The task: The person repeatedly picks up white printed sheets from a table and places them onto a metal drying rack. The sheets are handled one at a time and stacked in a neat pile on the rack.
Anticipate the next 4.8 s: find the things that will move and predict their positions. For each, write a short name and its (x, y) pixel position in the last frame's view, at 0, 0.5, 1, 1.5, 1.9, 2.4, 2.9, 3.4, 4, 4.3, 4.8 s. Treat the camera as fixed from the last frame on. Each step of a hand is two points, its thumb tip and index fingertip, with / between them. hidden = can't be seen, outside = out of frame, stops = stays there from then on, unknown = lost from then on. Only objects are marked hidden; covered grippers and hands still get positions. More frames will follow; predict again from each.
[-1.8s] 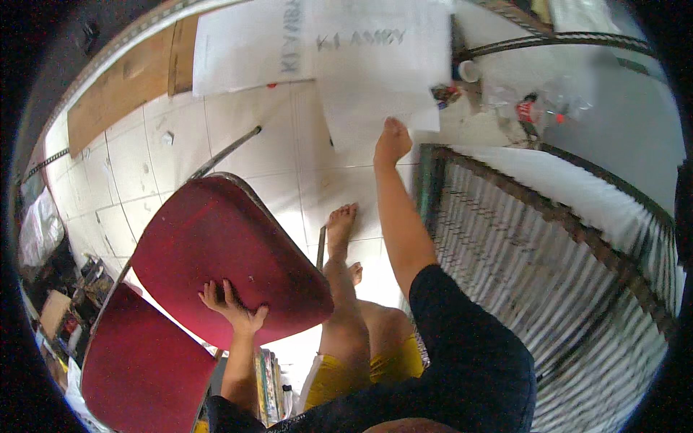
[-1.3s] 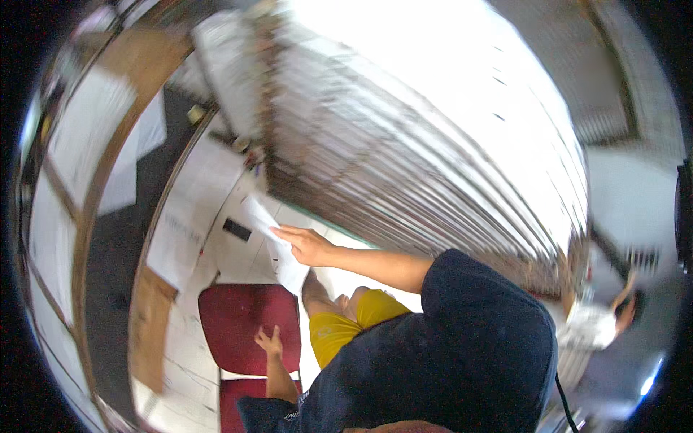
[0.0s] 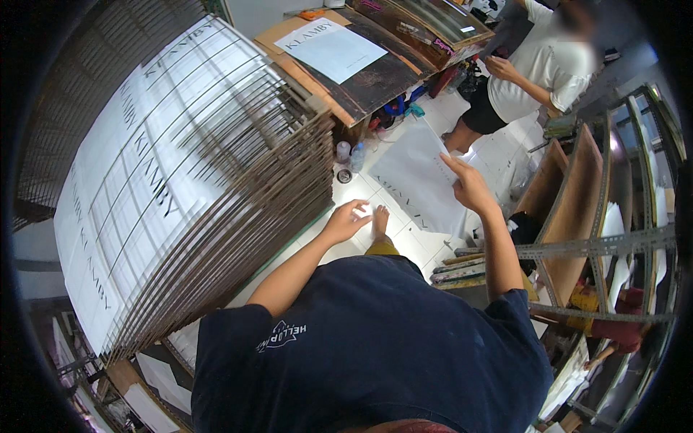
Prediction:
white KLAMBY printed sheet: (420, 180) (444, 123) (429, 92) (415, 77) (407, 79) (408, 80) (394, 81) (390, 81) (427, 7) stops
white KLAMBY printed sheet: (330, 49) (330, 49) (330, 49) (330, 49) (330, 49) (330, 49) (324, 30) outside outside outside (144, 94)
left hand: (371, 217)/(366, 204) (358, 95)/(344, 93) (340, 87)/(315, 88) (320, 96)/(305, 96) (313, 100)/(294, 102) (304, 103)/(297, 111) (272, 29)/(261, 38) outside unknown
right hand: (462, 182)/(444, 155) (469, 112)/(447, 98) (469, 87)/(443, 75) (438, 47)/(416, 43) (416, 53)/(404, 49) (408, 52)/(405, 54) (399, 55)/(396, 53) (390, 66)/(394, 55) outside/(342, 3) outside outside

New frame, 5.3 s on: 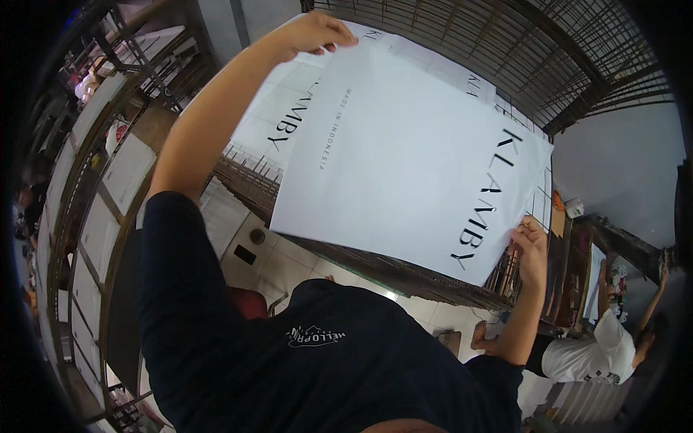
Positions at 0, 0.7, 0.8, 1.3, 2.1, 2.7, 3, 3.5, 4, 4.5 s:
white KLAMBY printed sheet: (401, 162) (389, 154) (390, 156) (396, 154) (420, 168) stops
left hand: (354, 43)/(349, 46) (335, 46)/(332, 35) (293, 42)/(296, 30) (179, 211)/(182, 218) (263, 256)/(261, 256) (288, 261)/(284, 258) (320, 279)/(315, 275) (323, 297)/(317, 292) (333, 311)/(325, 306) (334, 312)/(326, 306)
right hand: (515, 230)/(517, 221) (488, 209)/(490, 198) (487, 209)/(490, 197) (485, 212)/(490, 198) (508, 209)/(517, 202) (533, 300)/(544, 297) (509, 310)/(529, 292) (508, 315)/(527, 292) (506, 317)/(526, 293) unknown

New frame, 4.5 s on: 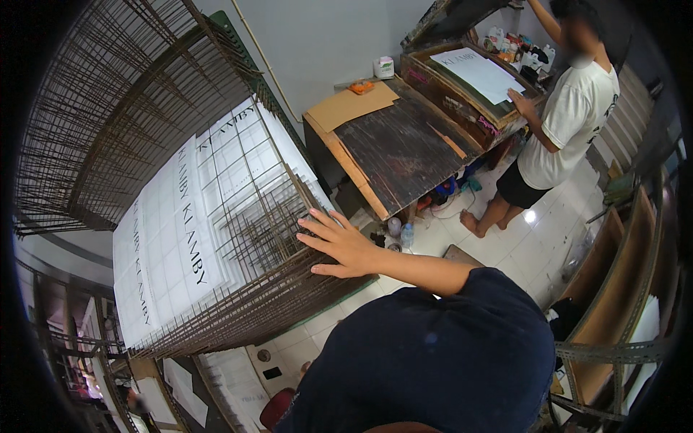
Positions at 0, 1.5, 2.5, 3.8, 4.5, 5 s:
left hand: (315, 356)/(312, 357) (324, 354)/(317, 356) (317, 379)/(317, 383) (278, 374)/(277, 374) unknown

